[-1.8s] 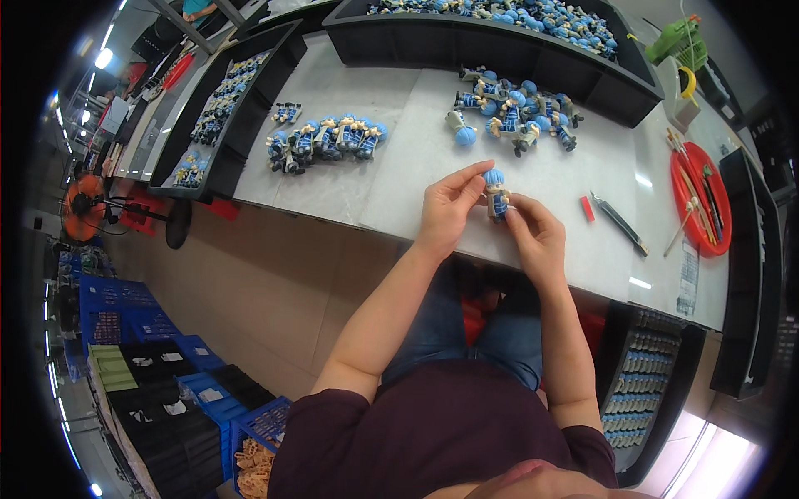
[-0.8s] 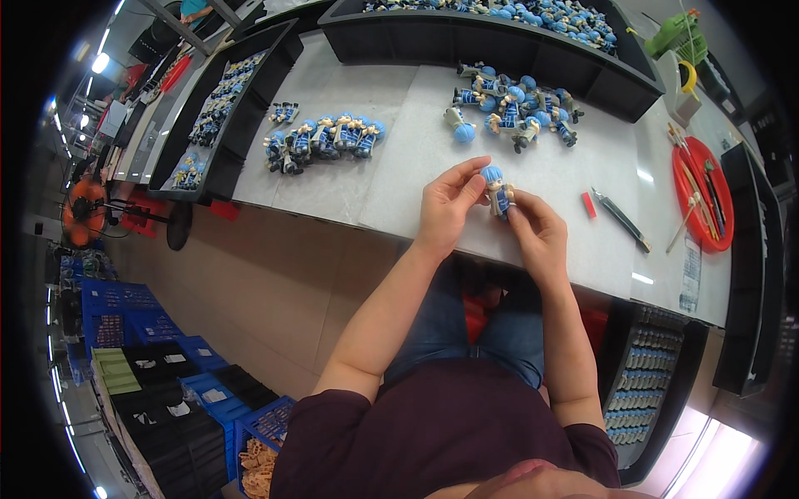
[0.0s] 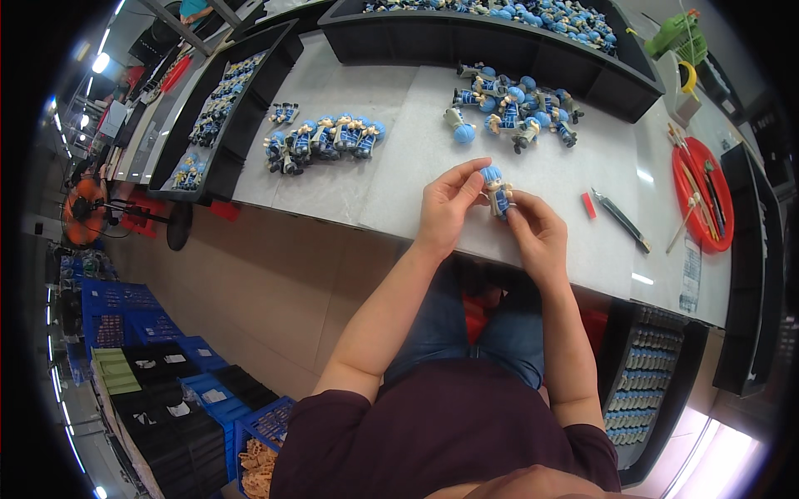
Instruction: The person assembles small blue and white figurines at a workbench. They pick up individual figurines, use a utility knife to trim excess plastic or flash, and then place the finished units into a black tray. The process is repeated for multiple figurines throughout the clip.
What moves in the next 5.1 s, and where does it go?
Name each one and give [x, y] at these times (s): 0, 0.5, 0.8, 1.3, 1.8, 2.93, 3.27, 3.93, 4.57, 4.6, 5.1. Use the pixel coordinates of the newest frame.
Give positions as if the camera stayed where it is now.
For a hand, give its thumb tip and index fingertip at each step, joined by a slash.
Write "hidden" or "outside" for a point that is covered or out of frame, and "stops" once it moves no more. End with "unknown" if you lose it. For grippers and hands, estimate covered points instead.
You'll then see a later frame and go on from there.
blue-haired figurine: [497, 192] [496, 192] [493, 191] [495, 196] [496, 194] [498, 195] [498, 196] [505, 202] [645, 446] [638, 450] [610, 452]
left hand: [479, 174]/[489, 161] [481, 176]/[489, 163] [476, 173]/[485, 158] [484, 179]/[488, 164] [480, 183]/[486, 156] [487, 189]/[486, 162] [487, 193]/[487, 164] [487, 205]/[491, 183] [449, 171]/[457, 159] [446, 170]/[455, 158] [446, 162]/[453, 150]
right hand: [510, 211]/[506, 193] [510, 213]/[508, 191] [501, 220]/[514, 184] [503, 223]/[518, 184] [501, 220]/[524, 181] [504, 221]/[523, 181] [507, 215]/[523, 185] [515, 216]/[531, 194] [641, 443]/[651, 443] [634, 450]/[643, 450] [610, 455]/[615, 451]

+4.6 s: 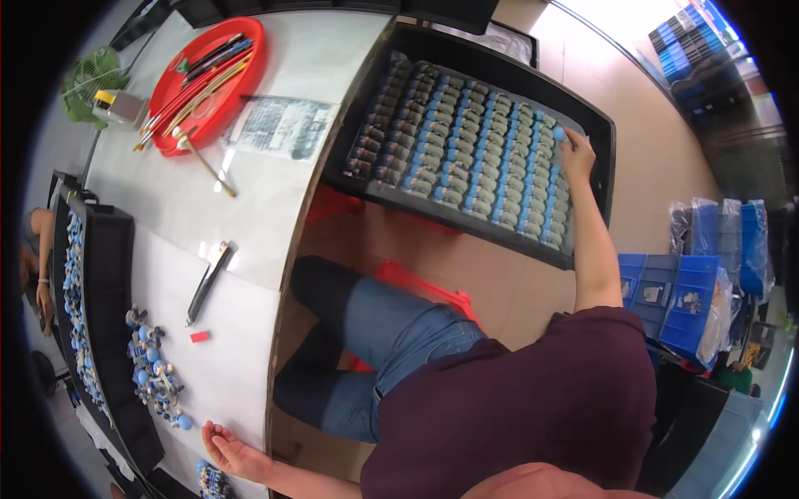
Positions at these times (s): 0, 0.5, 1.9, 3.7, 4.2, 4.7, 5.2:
blue-haired figurine: [563, 137] [561, 160] hidden hidden hidden hidden hidden
blue-haired figurine: hidden hidden [150, 336] [213, 430] stops
left hand: [212, 438]/[203, 426] [207, 437]/[198, 425] [221, 413]/[211, 403] [207, 430]/[196, 418] stops
right hand: [562, 144]/[565, 129] [564, 162]/[560, 153] [159, 324]/[143, 317] [222, 410]/[213, 407] [235, 425]/[210, 406] [235, 425]/[203, 402] [219, 419]/[205, 402]

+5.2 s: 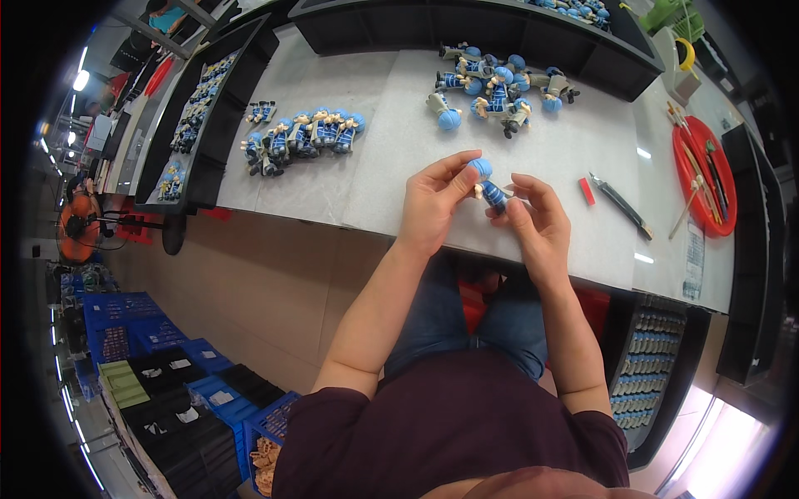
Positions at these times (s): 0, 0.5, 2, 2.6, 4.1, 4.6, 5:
black utility knife: [623, 206] [623, 206] [553, 213] stops
left hand: [472, 170]/[478, 153] [471, 169]/[479, 152] [483, 179]/[480, 164] [485, 181]/[480, 166] unknown
right hand: [511, 202]/[513, 178] [560, 191]/[571, 169] [512, 193]/[535, 202] stops

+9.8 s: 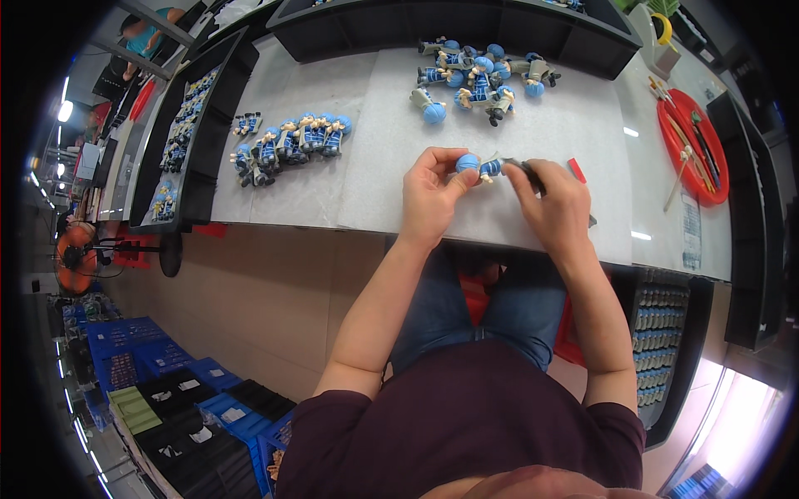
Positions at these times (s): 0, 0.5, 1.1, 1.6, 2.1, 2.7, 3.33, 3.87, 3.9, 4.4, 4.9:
black utility knife: [544, 188] [591, 156] [620, 182] stops
small red sanding block: [576, 168] [574, 166] [572, 163] [560, 174] [528, 171] [515, 166] [512, 168] [507, 159] [508, 159] [502, 158] [499, 156]
left hand: [475, 170]/[468, 154] [471, 169]/[466, 154] [475, 169]/[470, 157] [477, 169]/[474, 155] [486, 182]/[479, 161] [489, 187]/[481, 162] [489, 187]/[481, 162] [486, 188]/[478, 163] [486, 187]/[478, 163] stops
right hand: [509, 170]/[527, 172] [574, 152]/[581, 137] [575, 168]/[575, 159] [569, 166]/[552, 157] [526, 170]/[527, 153] [518, 171]/[525, 153] [508, 175]/[518, 149] [505, 161]/[531, 150] [505, 161]/[532, 150] [502, 160]/[523, 150] [501, 158]/[524, 145]

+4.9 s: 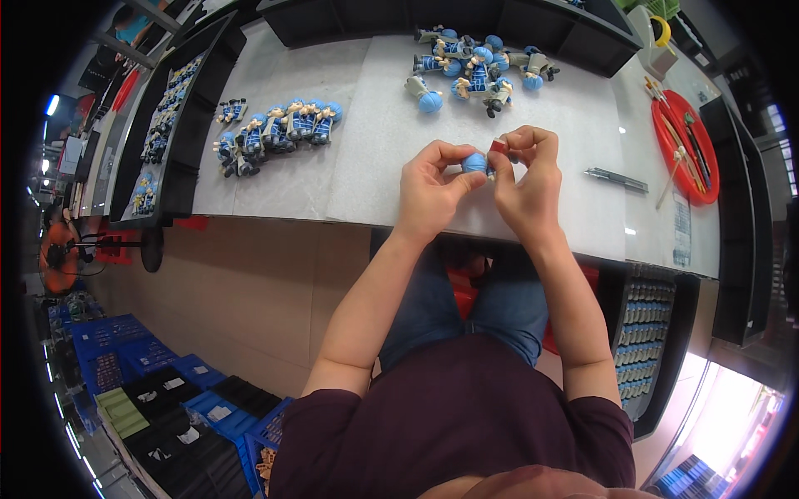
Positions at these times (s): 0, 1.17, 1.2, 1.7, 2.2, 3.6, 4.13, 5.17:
blue-haired figurine: [483, 166] [492, 177] [492, 178] [491, 169] [493, 169] hidden [493, 169] [499, 175]
black utility knife: [615, 180] [623, 164] [624, 165] [545, 195] [548, 203] [544, 204] [558, 191] [626, 176]
small red sanding block: [497, 148] [543, 144] stops
right hand: [499, 150]/[524, 137] [628, 176]/[627, 154] [631, 177]/[630, 155] [540, 197]/[543, 178] [513, 186]/[526, 181] [506, 180]/[525, 188] [534, 167]/[543, 164] [539, 197]/[535, 168]

